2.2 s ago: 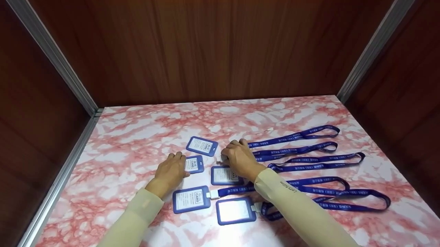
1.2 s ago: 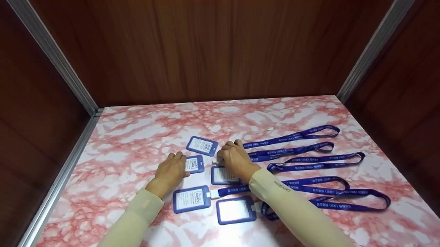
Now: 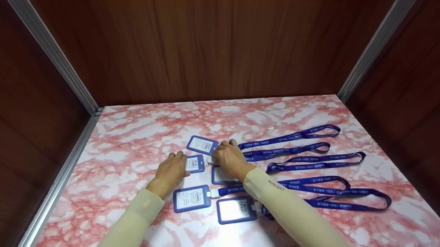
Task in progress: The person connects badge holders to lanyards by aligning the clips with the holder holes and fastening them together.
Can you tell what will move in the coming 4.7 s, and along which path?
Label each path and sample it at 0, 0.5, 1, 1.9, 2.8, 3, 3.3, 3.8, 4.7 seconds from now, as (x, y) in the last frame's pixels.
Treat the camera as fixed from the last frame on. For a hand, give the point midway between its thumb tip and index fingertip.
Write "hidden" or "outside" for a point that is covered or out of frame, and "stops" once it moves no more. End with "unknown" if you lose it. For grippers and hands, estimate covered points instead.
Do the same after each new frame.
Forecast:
left hand: (192, 163) (192, 163) (192, 163) (192, 163) (192, 162) (192, 162) (192, 162) (192, 162) (202, 160)
right hand: (219, 159) (217, 159) (215, 159) (214, 160) (209, 158) (210, 159) (211, 156) (217, 152) (229, 155)

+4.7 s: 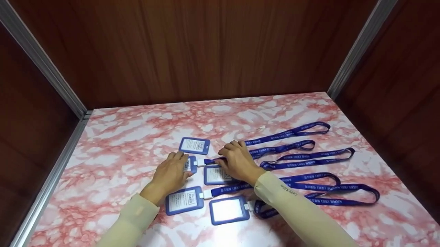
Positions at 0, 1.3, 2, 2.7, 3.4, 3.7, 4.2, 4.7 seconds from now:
blue badge holder: (184, 165) (175, 167) stops
left hand: (194, 161) (208, 171) (211, 174) (214, 176) (215, 178) (213, 178) stops
right hand: (221, 155) (227, 153) (230, 147) (231, 145) (230, 144) (230, 144) stops

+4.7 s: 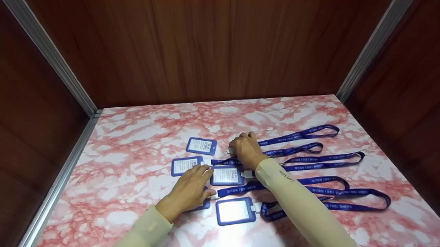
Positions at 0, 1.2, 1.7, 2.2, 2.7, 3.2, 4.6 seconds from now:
left hand: (218, 178) (214, 166) (212, 160) (210, 154) (208, 149) (208, 147) (204, 141)

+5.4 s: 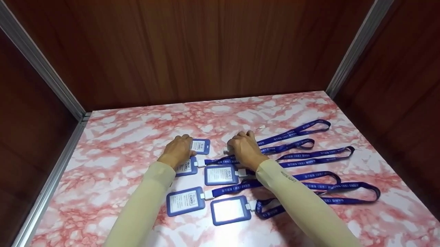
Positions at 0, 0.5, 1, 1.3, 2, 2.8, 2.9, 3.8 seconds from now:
blue badge holder: (196, 146) (197, 147) (199, 147) (202, 148) stops
left hand: (198, 144) (199, 147) (201, 148) (202, 148) (204, 150) stops

